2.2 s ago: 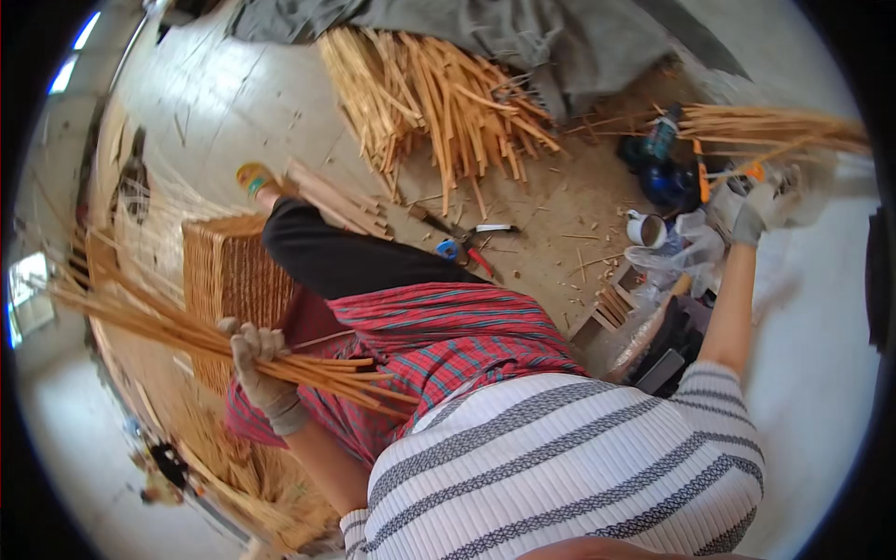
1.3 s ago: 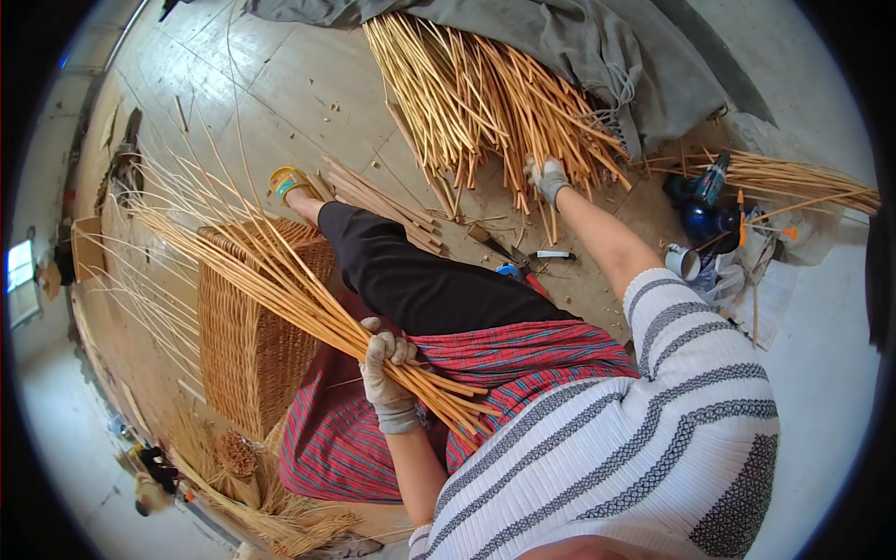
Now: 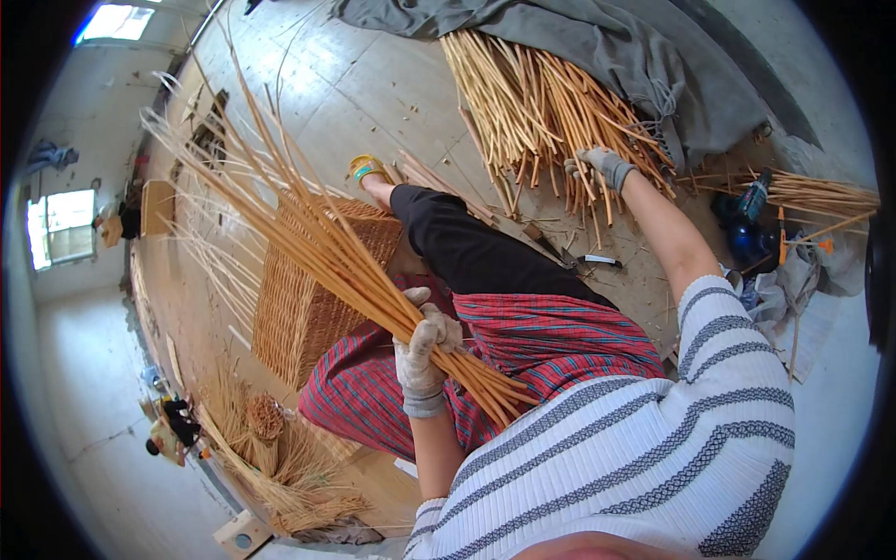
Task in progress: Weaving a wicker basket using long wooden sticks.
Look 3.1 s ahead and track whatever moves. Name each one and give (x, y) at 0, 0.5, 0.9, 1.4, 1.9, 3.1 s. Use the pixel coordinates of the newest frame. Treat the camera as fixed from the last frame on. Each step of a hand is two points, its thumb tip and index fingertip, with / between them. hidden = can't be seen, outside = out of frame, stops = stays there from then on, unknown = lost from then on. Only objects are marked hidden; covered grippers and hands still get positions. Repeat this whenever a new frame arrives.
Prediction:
bundle of long wicker sticks: (350, 273) (303, 275) (279, 321) (413, 290) (342, 367) (270, 352)
small handful of wicker sticks: (577, 140) (561, 162) (544, 159) hidden hidden hidden
left hand: (425, 329)/(421, 292) (392, 319)/(381, 277) (348, 398)/(345, 356) (437, 424)/(411, 371) (381, 500)/(337, 477) (294, 395)/(310, 398)
right hand: (573, 149)/(566, 159) (559, 183)/(555, 193) (531, 174)/(531, 181) (430, 495)/(422, 494) (338, 354)/(281, 337) (653, 510)/(640, 506)

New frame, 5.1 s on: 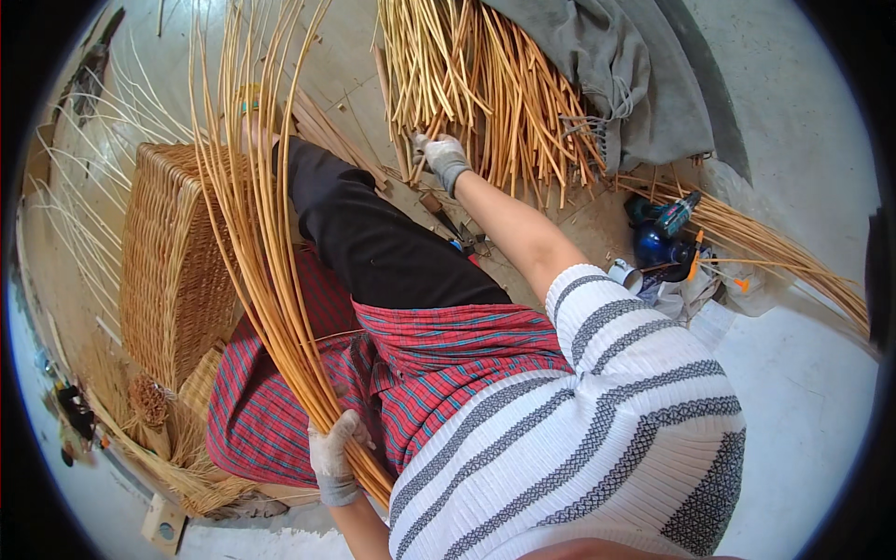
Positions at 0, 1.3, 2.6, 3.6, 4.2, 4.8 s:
bundle of long wicker sticks: (273, 301) (273, 270) (274, 278) (290, 259) (274, 279) (268, 282)
small handful of wicker sticks: hidden hidden hidden (529, 124) (491, 134) (503, 132)
left hand: (354, 414)/(343, 390) (344, 400)/(339, 378) (343, 400)/(339, 374) (347, 385)/(348, 356) (340, 398)/(338, 370) (336, 400)/(336, 375)
right hand: (427, 141)/(436, 146) (501, 152)/(510, 138) (507, 143)/(521, 133) (518, 143)/(527, 143) (474, 145)/(468, 151) (428, 147)/(426, 154)

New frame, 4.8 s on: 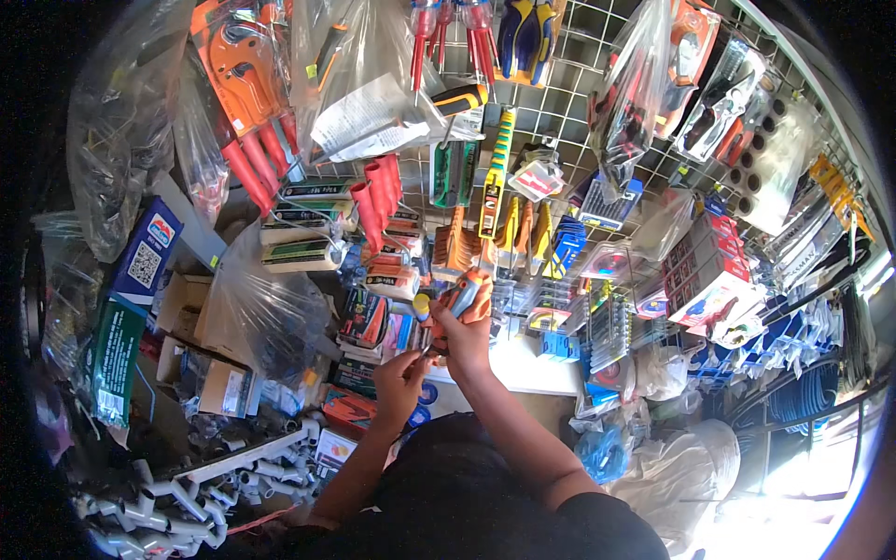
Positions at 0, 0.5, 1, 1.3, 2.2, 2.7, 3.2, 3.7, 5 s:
bundle of long wicker sticks: (274, 284) (271, 288) (286, 293) (280, 268) (283, 350) (276, 260) (271, 235) (262, 233) (257, 172)
small handful of wicker sticks: (526, 106) (536, 104) (561, 130) (402, 345) hidden hidden hidden hidden hidden
pile of pale wicker sticks: (458, 51) (458, 51) (458, 51) (458, 51) (458, 51) (458, 51) (458, 51) (458, 51) outside
left hand: (349, 398)/(350, 369) (346, 401)/(345, 373) (347, 378)/(345, 348) (341, 375)/(345, 356) (305, 404)/(316, 366) (332, 387)/(332, 360) (333, 386)/(330, 354) (331, 386)/(328, 355) (343, 376)/(341, 358)
right hand: (443, 123)/(442, 129) (521, 123)/(515, 125) (559, 151)/(536, 151) (332, 440)/(295, 465) (324, 447)/(340, 428) (441, 128)/(448, 138) (515, 112)/(519, 113) (397, 100)/(407, 96) (438, 109)/(416, 88)

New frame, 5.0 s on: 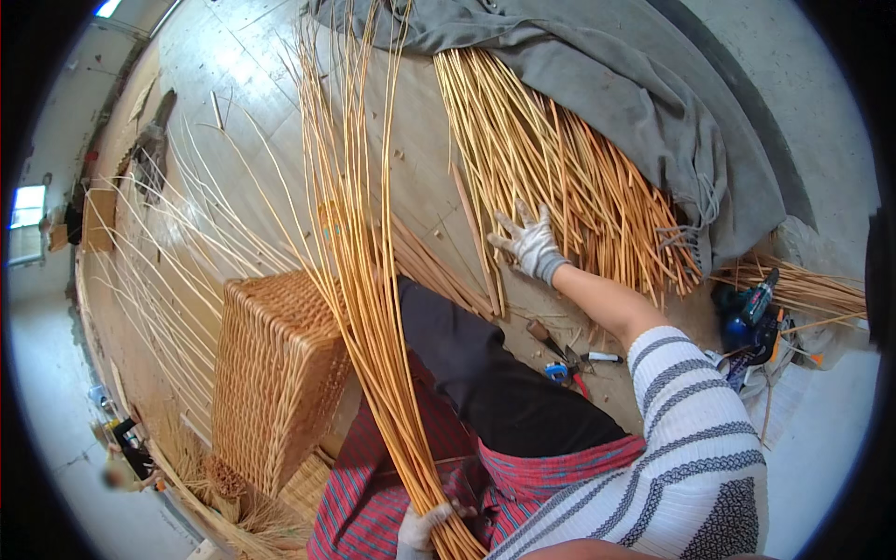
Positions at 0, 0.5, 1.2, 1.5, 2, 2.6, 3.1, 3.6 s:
bundle of long wicker sticks: (371, 336) (365, 336) (380, 394) (396, 417) (349, 528) (407, 539) (525, 514) (503, 538)
pile of pale wicker sticks: (497, 147) (516, 120) (551, 133) hidden hidden hidden hidden hidden
gray cloth cover: (644, 112) (644, 112) (721, 203) (650, 196) outside stops
left hand: (448, 506)/(443, 490) (443, 504)/(440, 493) (434, 515)/(423, 484) (448, 520)/(434, 495) outside outside outside (415, 515)/(378, 501)
right hand: (515, 251)/(492, 231) (556, 200)/(535, 181) (636, 276)/(642, 235) (590, 350)/(586, 322) (447, 454)/(441, 428) (539, 171)/(524, 160) (436, 540)/(414, 523) outside

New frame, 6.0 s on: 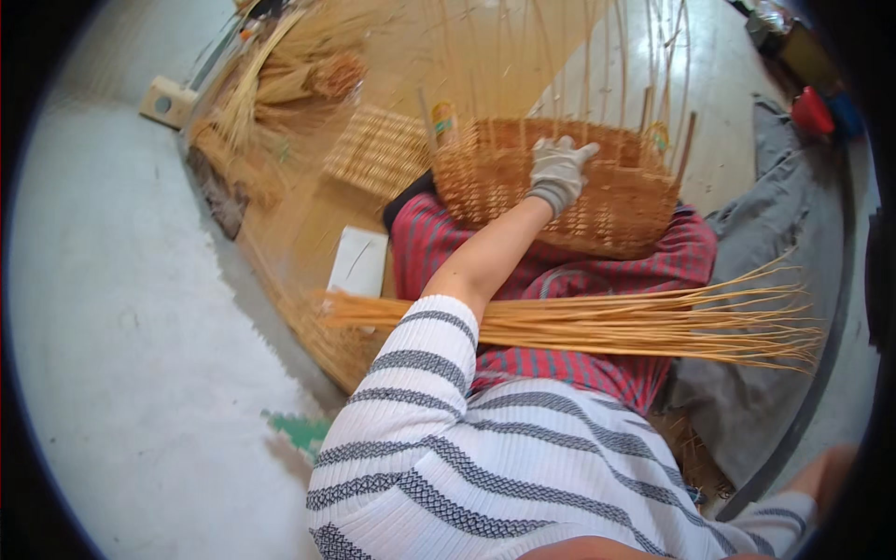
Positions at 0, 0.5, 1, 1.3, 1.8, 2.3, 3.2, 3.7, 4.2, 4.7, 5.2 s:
white tape measure: hidden hidden (722, 207) (578, 274) (750, 137) (752, 124) (722, 129) (655, 243) (644, 365) stops
single wicker stick: hidden hidden hidden hidden hidden hidden hidden hidden hidden (719, 212) (751, 212)
left hand: (584, 188)/(589, 159) (494, 141)/(490, 121) (513, 151)/(508, 141) (564, 270)/(564, 264) (403, 103)/(410, 109) (420, 93)/(418, 82) (403, 100)/(405, 93) (461, 218)/(464, 188) (552, 305)/(552, 301) (530, 214)/(534, 211) (601, 184)/(600, 152)

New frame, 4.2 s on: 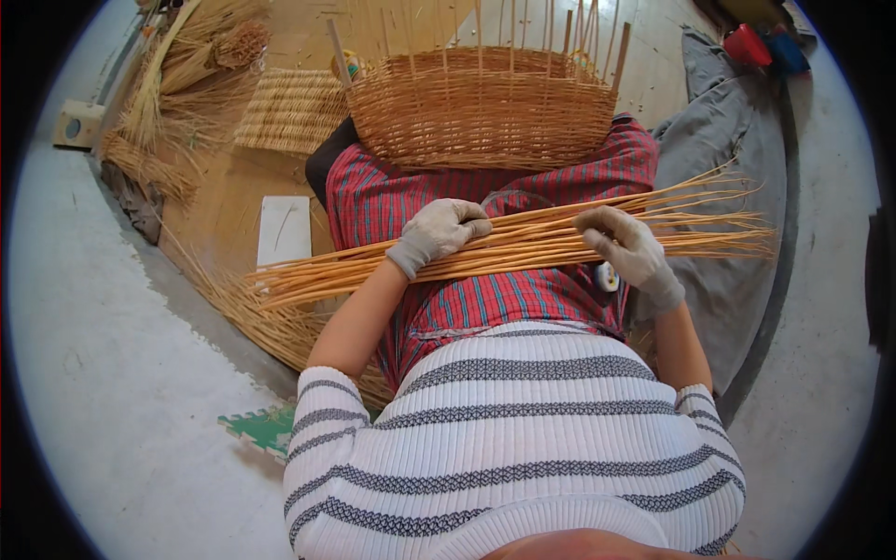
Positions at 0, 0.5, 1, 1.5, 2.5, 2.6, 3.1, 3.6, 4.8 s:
single wicker stick: hidden (669, 109) (693, 122) (666, 96) (558, 90) (511, 82) (543, 59) hidden hidden
left hand: (493, 230)/(491, 227) (456, 130)/(460, 126) (527, 102)/(524, 69) (582, 94)/(575, 101) (595, 110)/(586, 96) (598, 110)/(589, 94) (565, 19)/(557, 23) (508, 230)/(507, 221) (494, 107)/(485, 74)
right hand: (584, 240)/(578, 223) (745, 158)/(747, 143) (709, 123)/(713, 124) (669, 80)/(674, 78) (595, 96)/(595, 79) (579, 88)/(581, 71) (580, 93)/(601, 88) (607, 93)/(613, 87) (649, 110)/(655, 109)

